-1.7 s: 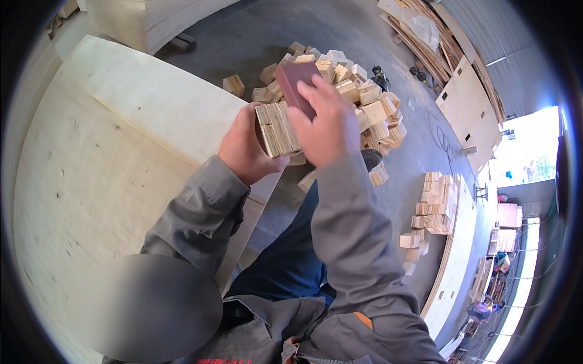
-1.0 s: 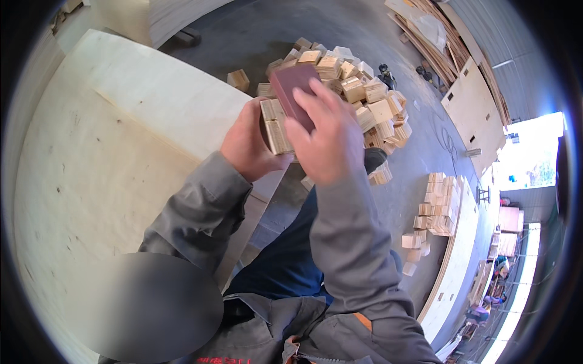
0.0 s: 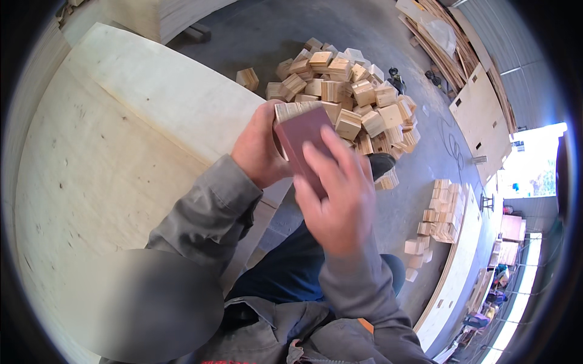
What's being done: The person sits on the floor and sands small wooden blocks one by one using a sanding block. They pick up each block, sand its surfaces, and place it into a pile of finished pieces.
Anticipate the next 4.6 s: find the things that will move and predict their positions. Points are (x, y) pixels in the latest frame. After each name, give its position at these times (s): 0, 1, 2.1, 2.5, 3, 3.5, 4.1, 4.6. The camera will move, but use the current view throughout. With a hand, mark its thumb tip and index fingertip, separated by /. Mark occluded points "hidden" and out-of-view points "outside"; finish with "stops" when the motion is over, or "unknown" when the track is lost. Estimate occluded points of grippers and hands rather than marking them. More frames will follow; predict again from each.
layered plywood block: (295, 118) (293, 129) (296, 130) (302, 131) (304, 128) (298, 130) (305, 130) (309, 129)
maroon sanding block: (308, 147) (312, 104) (323, 125) (339, 157) (334, 93) (334, 132) (341, 178) (351, 96)
right hand: (307, 180)/(310, 148) (307, 132)/(313, 100) (319, 155)/(325, 122) (328, 187)/(341, 156) (328, 118)/(340, 91) (326, 159)/(339, 131) (328, 207)/(345, 180) (346, 103)/(358, 88)

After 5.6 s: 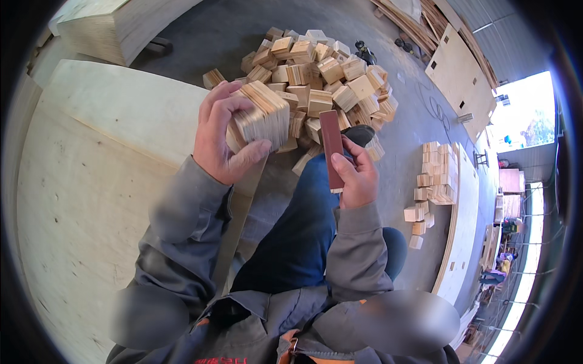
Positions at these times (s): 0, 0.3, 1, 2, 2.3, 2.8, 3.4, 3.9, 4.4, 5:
layered plywood block: (259, 116) (259, 121) (254, 119) (253, 119) (256, 118) (259, 119) (260, 118) (260, 115) (253, 107) (248, 123)
maroon sanding block: (332, 150) (332, 149) (304, 152) (282, 96) (293, 148) (284, 84) (273, 74) (282, 163) (269, 138) (256, 89)
left hand: (259, 145)/(245, 100) (258, 145)/(240, 85) (270, 158)/(231, 92) (267, 145)/(239, 99) (263, 147)/(238, 101) (270, 145)/(242, 95) (270, 146)/(244, 96) (279, 152)/(243, 99) (272, 150)/(239, 97) (272, 147)/(246, 93)
right hand: (335, 156)/(341, 139) (334, 156)/(341, 138) (296, 184)/(306, 154) (277, 124)/(282, 92) (286, 180)/(292, 150) (277, 113)/(283, 82) (273, 95)/(277, 70) (279, 196)/(278, 166) (270, 173)/(268, 139) (253, 118)/(257, 90)

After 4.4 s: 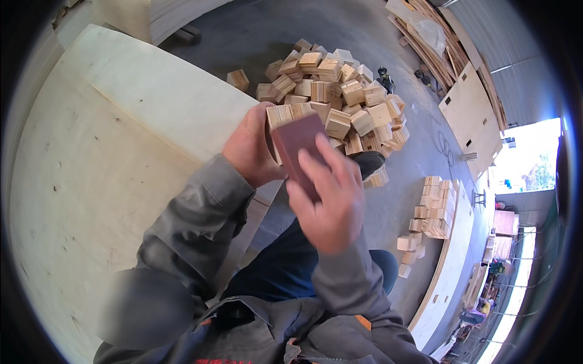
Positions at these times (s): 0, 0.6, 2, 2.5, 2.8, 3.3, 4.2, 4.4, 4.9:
layered plywood block: (288, 118) (280, 133) (293, 131) (277, 136) (277, 135) (279, 136) (283, 131) (285, 133) (280, 126)
maroon sanding block: (303, 153) (299, 103) (316, 89) (315, 115) (314, 116) (315, 116) (316, 116) (314, 115) (301, 141)
left hand: (297, 164)/(276, 106) (298, 161)/(283, 103) (289, 162)/(277, 105) (268, 120)/(265, 99) (270, 122)/(268, 104) (270, 123)/(273, 109) (295, 164)/(274, 103) (291, 174)/(275, 108) (290, 170)/(277, 113)
right hand: (297, 186)/(304, 154) (290, 131)/(299, 104) (313, 108)/(321, 85) (305, 141)/(319, 112) (305, 140)/(319, 112) (305, 141)/(320, 112) (306, 141)/(321, 113) (305, 141)/(316, 111) (303, 170)/(305, 141)

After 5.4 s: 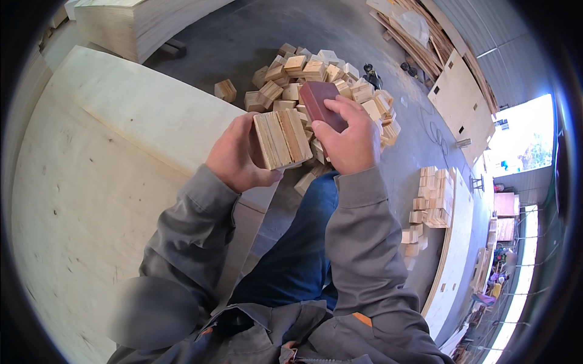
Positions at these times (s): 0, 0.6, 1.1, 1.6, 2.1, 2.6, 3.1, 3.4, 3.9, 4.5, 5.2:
maroon sanding block: (323, 107) (349, 179) (352, 186) (337, 173) (301, 111) (303, 187) (315, 102) (341, 169) (340, 182) stops
left hand: (273, 173)/(262, 117) (279, 169)/(263, 110) (278, 175)/(270, 109) (285, 179)/(268, 116) (279, 179)/(268, 123) (282, 179)/(269, 125) (283, 181)/(271, 123) (279, 177)/(271, 119) (281, 170)/(279, 112) (283, 171)/(261, 101) (278, 172)/(258, 107)
right hand: (318, 122)/(328, 101) (341, 196)/(354, 172) (342, 200)/(356, 180) (320, 205)/(341, 175) (294, 137)/(304, 111) (302, 218)/(307, 189) (311, 119)/(322, 100) (337, 173)/(346, 161) (335, 189)/(345, 174) stops

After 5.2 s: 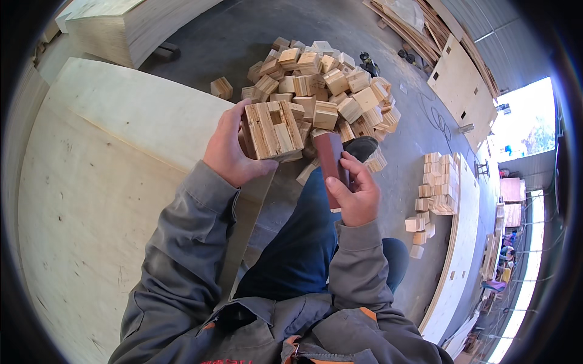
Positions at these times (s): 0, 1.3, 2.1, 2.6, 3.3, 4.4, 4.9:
layered plywood block: (272, 130) (250, 105) (252, 122) (258, 132) (262, 135) (243, 117) (423, 189)
maroon sanding block: (332, 169) (271, 163) stops
left hand: (272, 163)/(247, 101) (257, 134)/(220, 85) (228, 144)/(245, 99) (235, 150)/(254, 104) (247, 157)/(258, 104) (248, 154)/(242, 101) (198, 114)/(211, 88)
right hand: (329, 180)/(341, 162) (291, 173)/(324, 129) (303, 162)/(330, 122) (299, 160)/(327, 121) (311, 159)/(328, 135) (257, 164)/(310, 112) (405, 193)/(419, 189)

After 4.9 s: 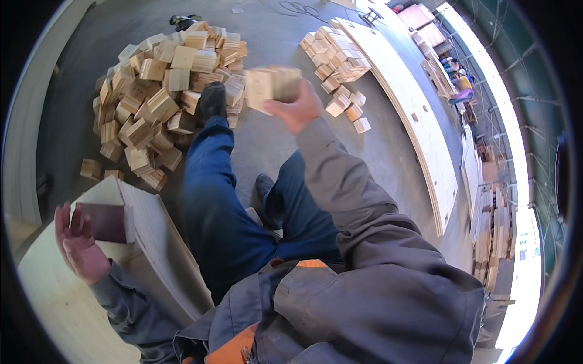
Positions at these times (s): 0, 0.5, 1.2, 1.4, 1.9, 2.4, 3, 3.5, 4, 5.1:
layered plywood block: (272, 88) (331, 181) (346, 139) (369, 102) (324, 69) stops
left hand: (63, 241)/(59, 207) (78, 221)/(64, 211) (68, 236)/(59, 223) (82, 234)/(72, 228) (69, 236)/(61, 224) (87, 210)/(76, 203) (93, 202)/(84, 196) (90, 201)/(80, 195) (87, 198)/(76, 191) (80, 223)/(74, 213)
right hand: (265, 106)/(283, 86) (318, 185)/(316, 190) (335, 150)/(331, 154) (358, 115)/(352, 117) (308, 181)/(304, 186) (337, 166)/(333, 167) (356, 145)/(357, 140) (340, 145)/(343, 133) (336, 151)/(338, 137) (245, 169)/(246, 157)

